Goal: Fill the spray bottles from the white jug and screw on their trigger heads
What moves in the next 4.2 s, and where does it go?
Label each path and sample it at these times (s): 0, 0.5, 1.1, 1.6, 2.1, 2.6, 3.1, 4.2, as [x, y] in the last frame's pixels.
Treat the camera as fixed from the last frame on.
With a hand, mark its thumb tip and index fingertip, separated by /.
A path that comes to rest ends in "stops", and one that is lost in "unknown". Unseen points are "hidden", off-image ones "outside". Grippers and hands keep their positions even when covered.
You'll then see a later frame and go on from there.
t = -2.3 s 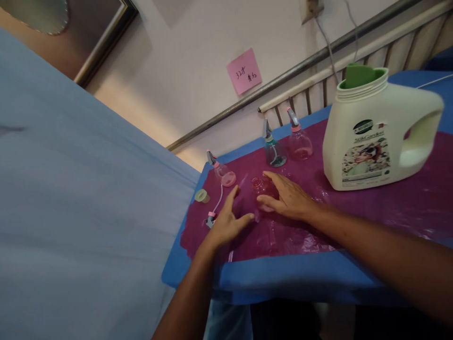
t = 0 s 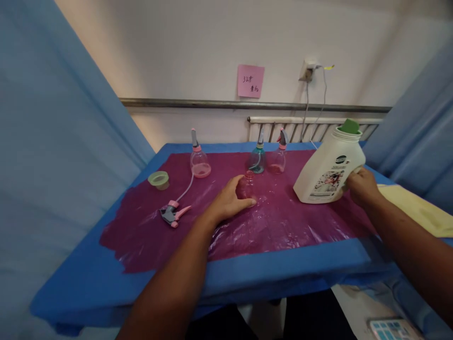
white jug with green spout: [330, 167] [325, 172] [321, 177] [326, 173] [328, 170] [328, 168] [327, 167] [332, 164]
right hand: [338, 168]/[340, 169] [340, 160]/[334, 158] [331, 156]/[329, 152] [335, 152]/[334, 149] [335, 150]/[337, 148] [333, 146]/[337, 145] [331, 145]/[339, 145] [330, 142]/[334, 139]

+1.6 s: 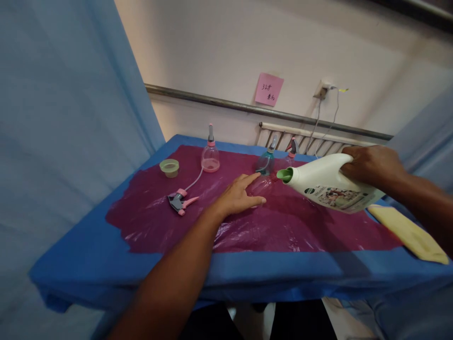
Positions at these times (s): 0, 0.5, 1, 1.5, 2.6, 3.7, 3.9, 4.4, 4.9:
white jug with green spout: [333, 183] [335, 181] [335, 178] [335, 177] [341, 175] stops
right hand: [343, 165]/[342, 163] [343, 163]/[345, 162] [343, 159]/[346, 159] [342, 157]/[348, 159] [341, 154]/[344, 153] stops

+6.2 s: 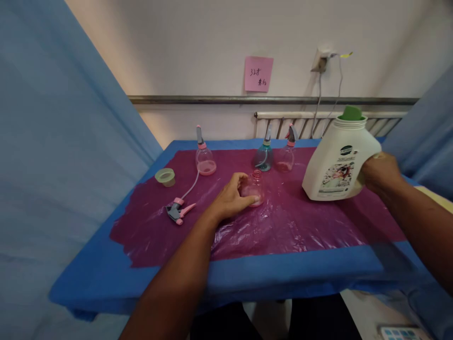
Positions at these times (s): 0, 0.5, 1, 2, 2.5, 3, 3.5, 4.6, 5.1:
grey and pink trigger head: [176, 212] [176, 212] [176, 212] [176, 218] [179, 215] [189, 192] [208, 145] [244, 158] [250, 162]
left hand: [257, 200]/[248, 180] [256, 194]/[247, 176] [227, 161]/[225, 161] [175, 228]/[187, 214] [174, 229]/[187, 215] unknown

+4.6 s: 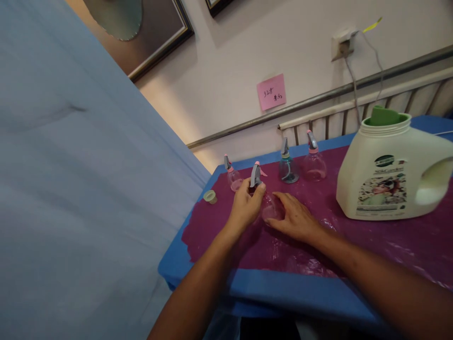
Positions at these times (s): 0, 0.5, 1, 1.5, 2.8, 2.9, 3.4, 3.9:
grey and pink trigger head: [256, 176] [261, 179] [262, 179] [262, 179] [266, 182] stops
left hand: [264, 182]/[262, 185] [267, 189]/[267, 193] [267, 189]/[267, 187] [266, 190]/[265, 186] [266, 191]/[268, 186] [267, 190]/[268, 186] [265, 190]/[259, 181] [268, 190]/[264, 186]

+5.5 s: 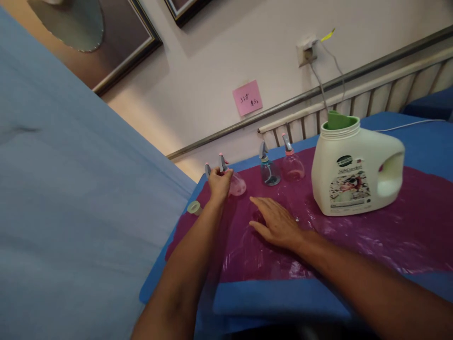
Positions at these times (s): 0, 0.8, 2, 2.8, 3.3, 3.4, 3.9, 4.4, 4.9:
clear teal spray bottle: [270, 173] [270, 173] [261, 211] [264, 214] stops
grey and pale green trigger head: [263, 151] [263, 151] [249, 191] [242, 196] [243, 195] [244, 195] [193, 199] [215, 243] [209, 252]
left hand: [231, 169]/[226, 169] [263, 177]/[251, 169] [252, 205]/[255, 195] [252, 203]/[233, 191] [254, 201]/[234, 186] [256, 201]/[234, 186] [202, 203]/[191, 193] [209, 248]/[216, 237] [209, 262]/[213, 248]
right hand: [253, 222]/[247, 200] [251, 213]/[249, 199] [254, 220]/[252, 197] [255, 223]/[252, 206] [253, 222]/[254, 207] [253, 222]/[254, 208] [251, 224]/[254, 203] stops

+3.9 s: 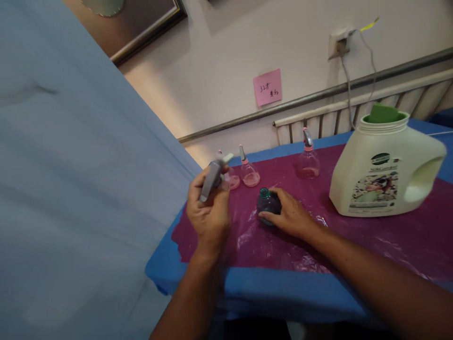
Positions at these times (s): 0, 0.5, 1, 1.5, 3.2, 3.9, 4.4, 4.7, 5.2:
white jug with green spout: [381, 168] [381, 168] [381, 168] [381, 168] [381, 168] [377, 179] [374, 188] [377, 189] [379, 186]
clear teal spray bottle: [268, 206] [269, 207] [270, 207] [272, 205] [272, 203] [276, 205] [279, 204] [280, 204] [282, 206]
grey and pale green trigger head: [213, 178] [221, 228] [214, 236] [210, 231] stops
left hand: [227, 181]/[215, 170] [216, 232]/[224, 223] [215, 245]/[219, 233] [229, 251]/[233, 246] [279, 219]/[261, 190] [283, 223]/[261, 194] [279, 221]/[264, 197] [278, 222]/[266, 197] [278, 223]/[270, 196]

